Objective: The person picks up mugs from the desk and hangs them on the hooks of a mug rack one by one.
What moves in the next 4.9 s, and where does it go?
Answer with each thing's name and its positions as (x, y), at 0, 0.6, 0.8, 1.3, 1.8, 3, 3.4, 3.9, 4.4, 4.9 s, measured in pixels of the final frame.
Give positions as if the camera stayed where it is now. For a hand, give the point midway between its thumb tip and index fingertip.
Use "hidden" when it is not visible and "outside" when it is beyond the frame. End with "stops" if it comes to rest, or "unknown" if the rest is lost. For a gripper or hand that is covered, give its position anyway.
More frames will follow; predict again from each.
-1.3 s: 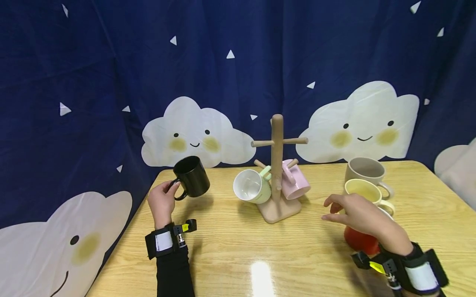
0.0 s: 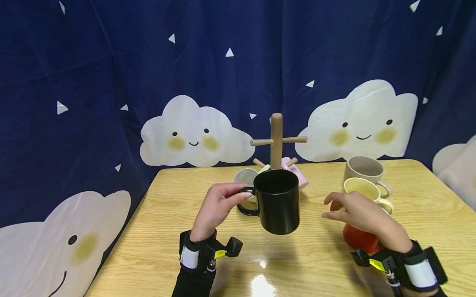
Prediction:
black mug: (277, 201) (280, 207) (281, 209) (285, 213) (290, 218) (304, 199) (303, 197) (301, 195) (296, 198) (289, 200)
left hand: (254, 191) (258, 195) (259, 196) (263, 199) (269, 204) (238, 190) (239, 192) (241, 193) stops
right hand: (325, 212) (325, 212) (324, 207) (305, 191) (287, 209) (303, 191) (302, 190) (302, 188) (298, 191) (295, 198)

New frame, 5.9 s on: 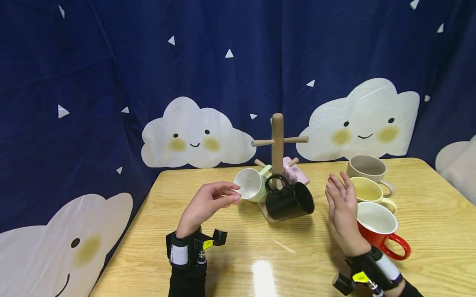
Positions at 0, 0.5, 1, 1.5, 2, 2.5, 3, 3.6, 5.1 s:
red mug with white interior: (376, 226) (376, 226) (376, 226) (376, 226) (370, 228) (369, 227) (371, 207) (324, 194) (255, 198)
left hand: (241, 193) (237, 192) (238, 196) (235, 197) (233, 197) (232, 196) (232, 196) (234, 196) (247, 176)
right hand: (337, 176) (317, 197) (323, 230) (398, 223) (398, 240) (402, 239) (408, 220) (361, 201) (283, 190)

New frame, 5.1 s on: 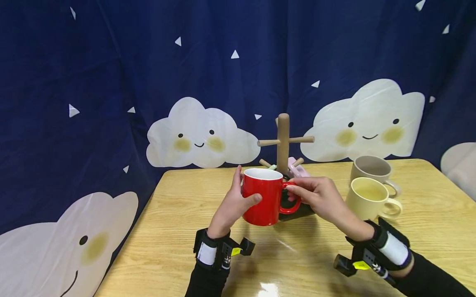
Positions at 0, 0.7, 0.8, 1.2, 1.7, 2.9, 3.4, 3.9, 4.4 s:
red mug with white interior: (263, 196) (257, 192) (253, 190) (248, 188) (242, 184) (244, 157) (255, 159) (260, 161) (264, 163)
left hand: (253, 175) (264, 180) (259, 178) unknown
right hand: (289, 189) (293, 178) (307, 172) (353, 171) (355, 175) (341, 174) (340, 174) (338, 175) (335, 178)

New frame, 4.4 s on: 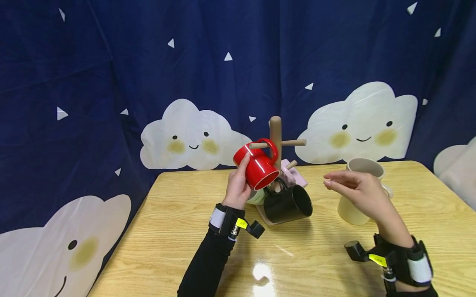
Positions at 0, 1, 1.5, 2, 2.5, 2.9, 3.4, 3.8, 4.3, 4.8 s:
black mug: (288, 204) (288, 204) (288, 204) (288, 204) (288, 204) (288, 204) (287, 203) (286, 204) (278, 203) (267, 202)
red mug with white interior: (257, 166) (257, 166) (257, 166) (257, 166) (257, 166) (257, 166) (257, 166) (259, 166) (260, 156) (261, 152)
left hand: (251, 154) (214, 167) (233, 191) (239, 203) (240, 204) (244, 207) (245, 207) (248, 209) stops
right hand: (327, 180) (333, 180) (338, 179) (342, 174) (288, 118) (274, 131) (272, 129) (274, 128) stops

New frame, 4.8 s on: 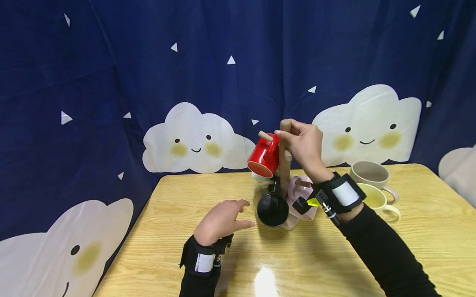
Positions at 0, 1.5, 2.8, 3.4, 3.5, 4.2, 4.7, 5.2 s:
pale yellow mug: (371, 200) (371, 200) (377, 202) (352, 208) (342, 210) (274, 214) (271, 215) (275, 210)
right hand: (280, 129) (394, 199) (398, 203) (376, 202) (365, 202) (302, 204) (300, 206) (300, 202)

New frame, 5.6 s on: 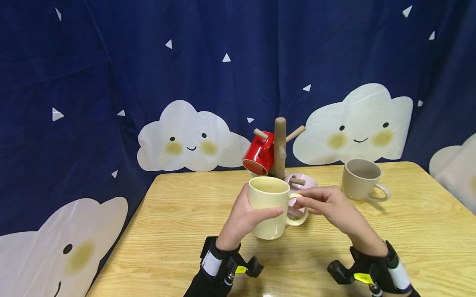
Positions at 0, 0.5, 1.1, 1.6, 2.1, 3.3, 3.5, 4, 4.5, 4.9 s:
pale yellow mug: (269, 207) (263, 189) (269, 177) (271, 175) (273, 174) (279, 176) stops
left hand: (274, 193) (262, 176) (266, 164) (267, 164) (270, 166) (207, 171) (205, 170) (234, 185) (237, 198) (237, 198)
right hand: (300, 196) (336, 172) (334, 173) (330, 174) (326, 175) (345, 169) (347, 169) (336, 185) (333, 203) (320, 161)

